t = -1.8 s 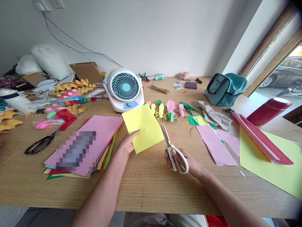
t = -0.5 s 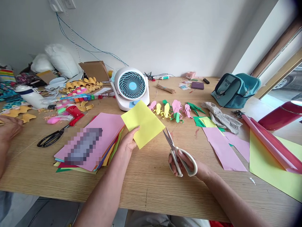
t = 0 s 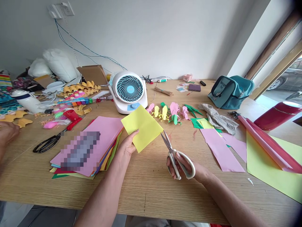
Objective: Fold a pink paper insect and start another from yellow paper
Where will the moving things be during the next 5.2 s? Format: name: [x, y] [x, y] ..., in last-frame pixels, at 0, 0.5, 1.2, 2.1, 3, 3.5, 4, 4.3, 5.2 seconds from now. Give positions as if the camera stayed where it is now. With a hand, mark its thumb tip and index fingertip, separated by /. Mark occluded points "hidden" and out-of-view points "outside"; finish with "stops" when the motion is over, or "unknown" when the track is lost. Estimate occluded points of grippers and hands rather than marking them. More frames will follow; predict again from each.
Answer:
yellow paper sheet: [142, 128] [143, 128] [143, 128] [146, 129] [148, 129] [145, 125] [145, 138] [147, 133] [148, 132]
left hand: [140, 130]/[139, 128] [142, 130]/[141, 128] [142, 129]/[140, 127] [144, 131]/[144, 128] [143, 134]/[145, 129] [147, 136]/[151, 129] [138, 132]/[143, 127] [142, 129]/[149, 127] [143, 131]/[145, 130]
right hand: [175, 153]/[169, 166] [176, 151]/[170, 163] [177, 151]/[168, 164] [176, 150]/[167, 160] [177, 146]/[168, 158] [178, 146]/[168, 157] [178, 148]/[166, 159] [176, 147]/[166, 160] [178, 144]/[169, 159]

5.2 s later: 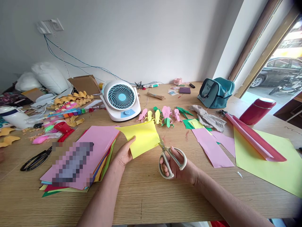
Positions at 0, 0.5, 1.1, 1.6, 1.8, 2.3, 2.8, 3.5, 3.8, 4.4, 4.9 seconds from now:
left hand: [136, 138]/[139, 136] [133, 136]/[134, 134] [134, 140]/[135, 139] [137, 138]/[129, 128] [138, 139]/[137, 134] [138, 140]/[138, 135] [137, 139]/[137, 134] [134, 137]/[134, 133] [134, 137]/[134, 133] [134, 138]/[135, 133] [139, 140]/[139, 135]
right hand: [170, 146]/[162, 163] [169, 148]/[161, 165] [168, 150]/[158, 169] [168, 149]/[158, 167] [169, 150]/[158, 167] [172, 147]/[161, 163] [173, 147]/[162, 162] [172, 148]/[165, 162] [172, 147]/[166, 162] [171, 150]/[164, 165] [173, 148]/[164, 161]

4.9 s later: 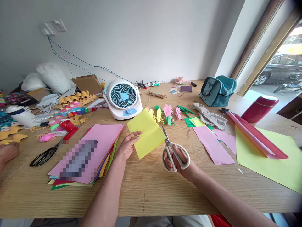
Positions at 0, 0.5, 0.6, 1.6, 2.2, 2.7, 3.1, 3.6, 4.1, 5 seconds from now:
yellow paper sheet: [146, 133] [146, 133] [146, 132] [149, 135] [150, 136] [150, 136] [152, 138] stops
left hand: [141, 137]/[141, 133] [141, 137]/[141, 133] [141, 137]/[141, 133] [143, 138]/[143, 134] [144, 139]/[144, 135] [144, 139]/[145, 135] [146, 140]/[146, 137] stops

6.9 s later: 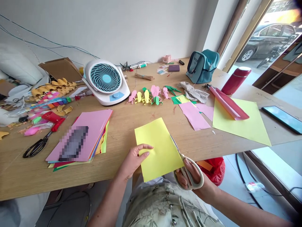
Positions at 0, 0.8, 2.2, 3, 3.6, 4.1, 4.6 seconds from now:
yellow paper sheet: [158, 149] [158, 160] [158, 154] [158, 154] [162, 160] [162, 163] [163, 166]
white-handled scissors: [184, 162] [187, 174] [196, 182] [196, 181] [191, 178] stops
left hand: [152, 152]/[153, 149] [166, 149]/[161, 136] [167, 146]/[165, 134] [167, 146]/[166, 135] [174, 151]/[171, 138] [175, 154]/[172, 138] [178, 158]/[173, 140]
right hand: [185, 159]/[178, 173] [189, 172]/[181, 184] [199, 178]/[192, 197] [197, 175]/[191, 195] [194, 176]/[184, 190] unknown

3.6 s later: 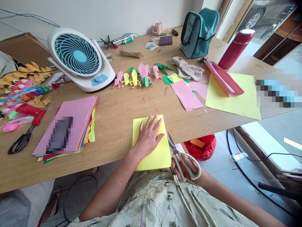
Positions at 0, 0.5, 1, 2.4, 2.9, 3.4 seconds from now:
yellow paper sheet: [151, 143] [152, 146] [153, 148] hidden [154, 153] [155, 154]
left hand: [163, 134]/[161, 121] [165, 136]/[162, 121] [167, 140]/[163, 123] unknown

